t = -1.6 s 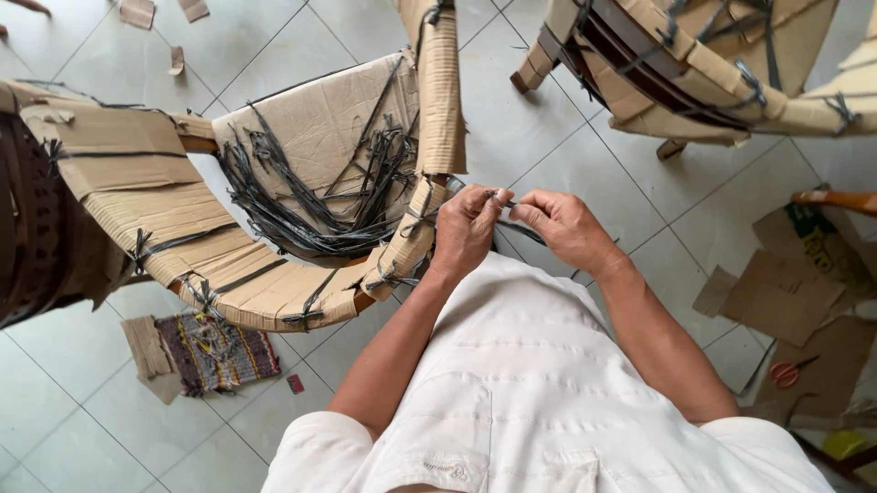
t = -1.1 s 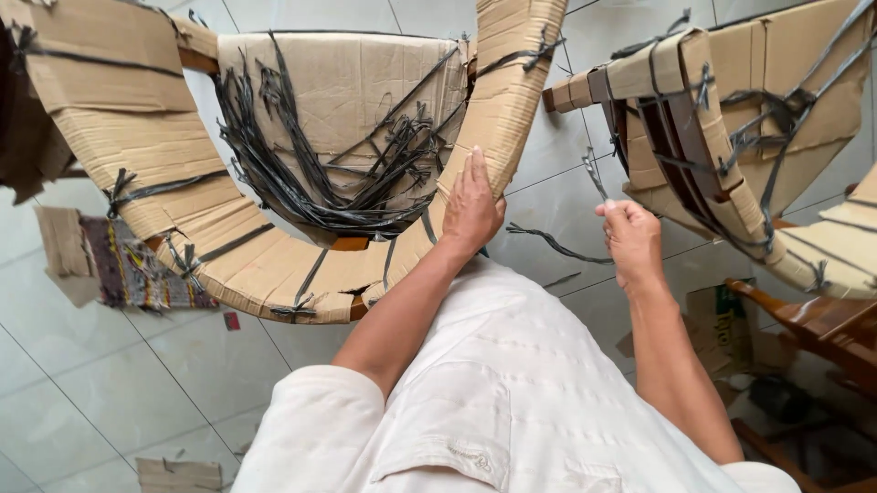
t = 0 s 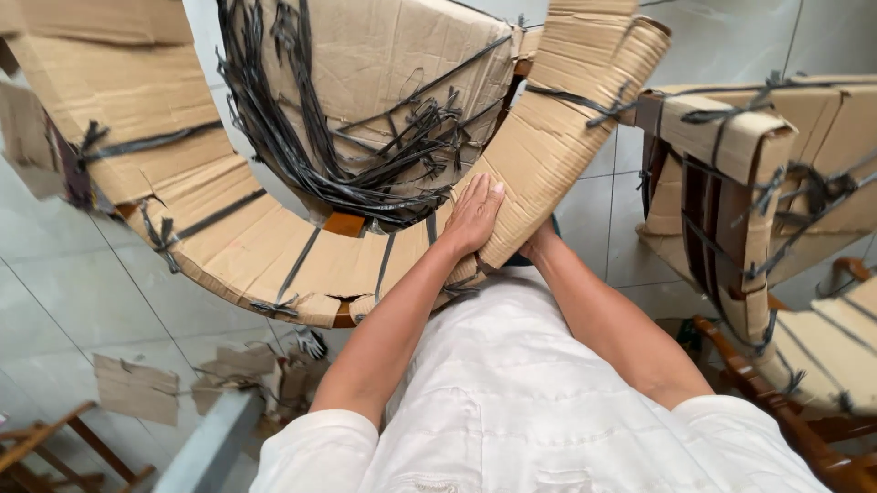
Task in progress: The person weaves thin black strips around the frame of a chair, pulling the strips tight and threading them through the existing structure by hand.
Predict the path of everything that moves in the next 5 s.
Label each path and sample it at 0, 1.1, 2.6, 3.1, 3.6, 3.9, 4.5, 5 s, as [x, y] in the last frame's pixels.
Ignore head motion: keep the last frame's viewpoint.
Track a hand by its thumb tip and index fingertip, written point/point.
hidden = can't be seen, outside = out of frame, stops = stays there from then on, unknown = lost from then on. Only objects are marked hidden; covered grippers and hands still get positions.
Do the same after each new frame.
thin black plastic strip: hidden [442, 174] [504, 245] [545, 241] [528, 232] [524, 243] [518, 249] [522, 251]
left hand: [503, 185]/[489, 175] [411, 152]/[426, 153] [498, 273]/[506, 273] [540, 258]/[553, 234] [515, 229]/[524, 226] [521, 243]/[524, 242] [525, 252]/[526, 262] [515, 237]/[515, 240]
right hand: [515, 201]/[509, 206] [529, 222]/[525, 237] [531, 272]/[531, 242] [533, 227]/[520, 243] [533, 245]/[529, 231] [537, 276]/[529, 266] [526, 259]/[518, 232] [549, 270]/[555, 280]

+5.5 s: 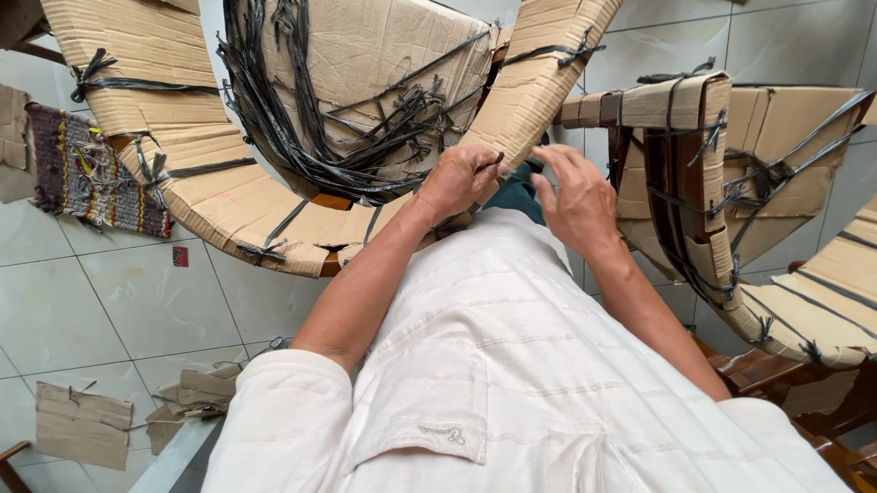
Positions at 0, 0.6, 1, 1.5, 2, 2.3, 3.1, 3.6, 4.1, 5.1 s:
thin black plastic strip: [497, 164] [499, 169] [488, 166] [487, 174] [481, 173] [486, 179] [525, 192] [505, 164] [488, 161] [479, 153]
left hand: [501, 164]/[496, 175] [500, 150]/[490, 163] [494, 150]/[491, 165] [494, 174]/[484, 180] [486, 181]/[483, 194] [473, 175]/[470, 186] [506, 165]/[505, 178] [507, 177]/[510, 176] [506, 177]/[508, 181] [500, 163]/[502, 166]
right hand: [539, 177]/[535, 151] [493, 175]/[504, 161] [491, 175]/[488, 172] [487, 179]/[483, 180] [494, 181]/[491, 181] [511, 189]/[510, 196] [600, 207]/[602, 232] [513, 141]/[516, 157] [507, 165]/[497, 159] [500, 167]/[500, 172]

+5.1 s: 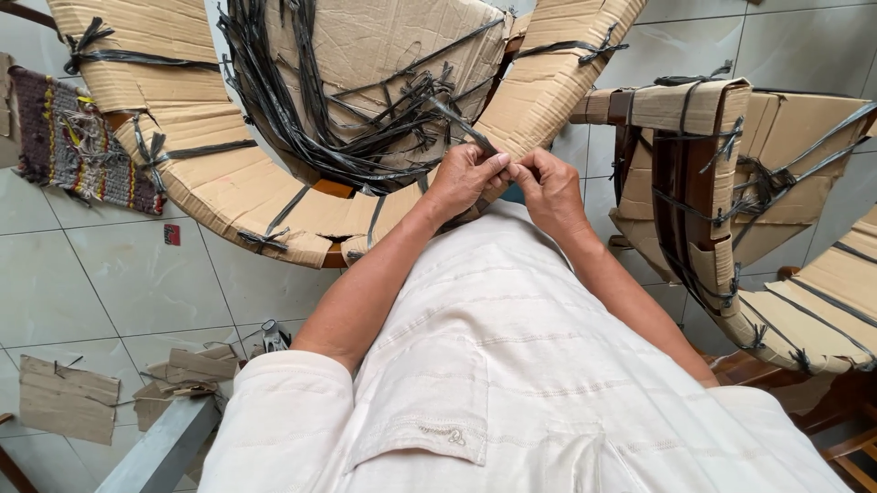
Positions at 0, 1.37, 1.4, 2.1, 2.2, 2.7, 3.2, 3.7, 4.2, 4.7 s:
thin black plastic strip: [489, 148] [508, 147] [508, 149] [498, 132] [497, 132] [513, 162] [508, 161] [512, 157] [509, 172] [507, 175]
left hand: [510, 159]/[511, 162] [500, 176]/[512, 129] [500, 176]/[512, 129] [502, 174]/[519, 123] [502, 173]/[523, 126] [504, 167]/[501, 164] [505, 182]/[499, 179] [506, 175]/[498, 178] [490, 184]/[486, 186] [496, 181]/[493, 186]
right hand: [511, 164]/[510, 169] [512, 166]/[509, 162] [512, 166]/[509, 162] [515, 172]/[515, 171] [519, 171]/[518, 170] [516, 173]/[514, 176] [513, 172]/[512, 176] [513, 172]/[515, 175] [527, 167]/[535, 179] [526, 166]/[532, 179]

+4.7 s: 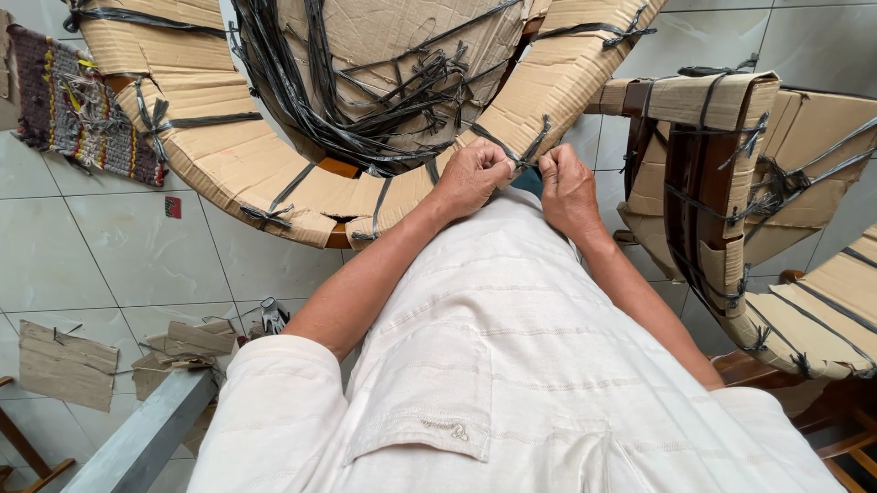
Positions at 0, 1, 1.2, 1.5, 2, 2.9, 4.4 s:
thin black plastic strip: [521, 163] [522, 161] [519, 162] [523, 162] [504, 147] stops
thin black plastic strip: hidden hidden hidden hidden hidden [408, 93] [329, 102]
left hand: [512, 169]/[509, 174] [503, 147]/[505, 149] [452, 151]/[451, 145] [355, 174]/[353, 180] [343, 184]/[344, 195] [331, 187]/[330, 188] [359, 136]/[373, 122]
right hand: [544, 155]/[549, 169] [532, 181]/[541, 187] [548, 187]/[551, 195] [562, 175]/[561, 189] [449, 88]/[449, 89] [422, 95]/[413, 97] [472, 128]/[435, 110]

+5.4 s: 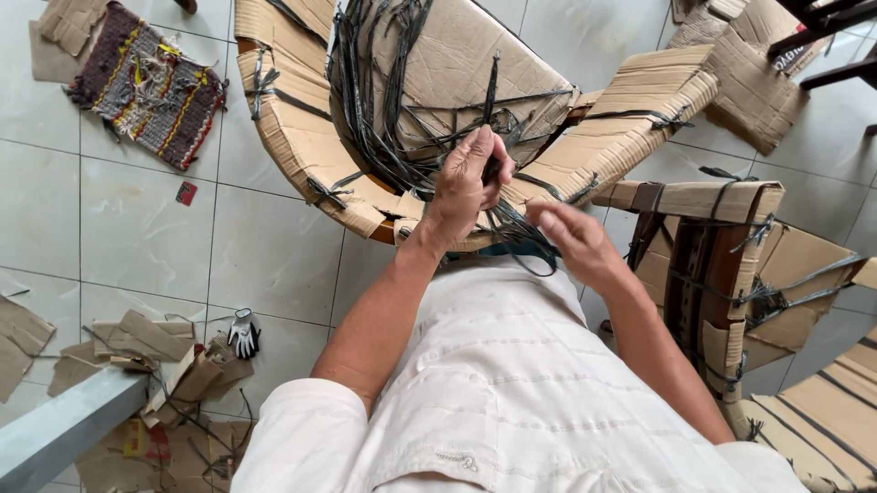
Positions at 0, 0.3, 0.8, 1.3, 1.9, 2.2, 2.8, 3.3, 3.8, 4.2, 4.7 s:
thin black plastic strip: [491, 162] [507, 176] [489, 155] [475, 138] [453, 154] [445, 161] [475, 172] [493, 180] [590, 235] [600, 223] [624, 216]
thin black plastic strip: [521, 240] [529, 248] [544, 227] [521, 242] [495, 117] [485, 85] stops
left hand: [486, 125]/[506, 154] [509, 154]/[520, 188] [491, 154]/[505, 175] [478, 124]/[496, 141] [450, 120]/[473, 134] [421, 107]/[450, 121] [440, 111]/[467, 120] [328, 107]/[352, 109] [492, 139]/[495, 144] [602, 208]/[602, 208] [578, 151]/[555, 155]
right hand: [541, 216]/[526, 205] [543, 157]/[529, 149] [547, 145]/[528, 156] [523, 158]/[505, 160] [535, 28]/outside [453, 187]/[447, 150] [492, 192]/[477, 191] [624, 220]/[616, 245] [677, 277]/[678, 273] [614, 234]/[593, 236] [629, 220]/[615, 220]

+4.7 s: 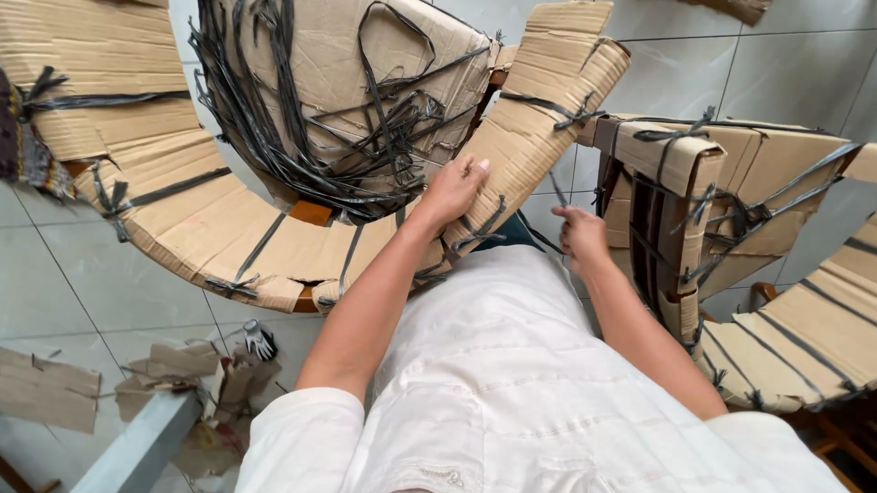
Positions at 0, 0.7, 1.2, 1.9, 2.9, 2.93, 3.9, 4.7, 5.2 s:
thin black plastic strip: [562, 205] [477, 130] [444, 129] [564, 222] [578, 165] [578, 165] [531, 188] [543, 191] [554, 190]
left hand: [488, 166]/[472, 161] [475, 128]/[477, 142] [400, 94]/[413, 98] [415, 144]/[436, 153] [607, 179]/[603, 197] [603, 175]/[604, 186] [524, 192]/[535, 196] [532, 173]/[529, 181] [540, 177]/[537, 184]
right hand: [568, 210]/[554, 211] [531, 181]/[529, 191] [535, 193]/[538, 202] [586, 228]/[575, 241] [548, 181]/[541, 194] [550, 181]/[541, 191] [547, 189]/[534, 186] [569, 194]/[570, 201] [584, 190]/[579, 197]

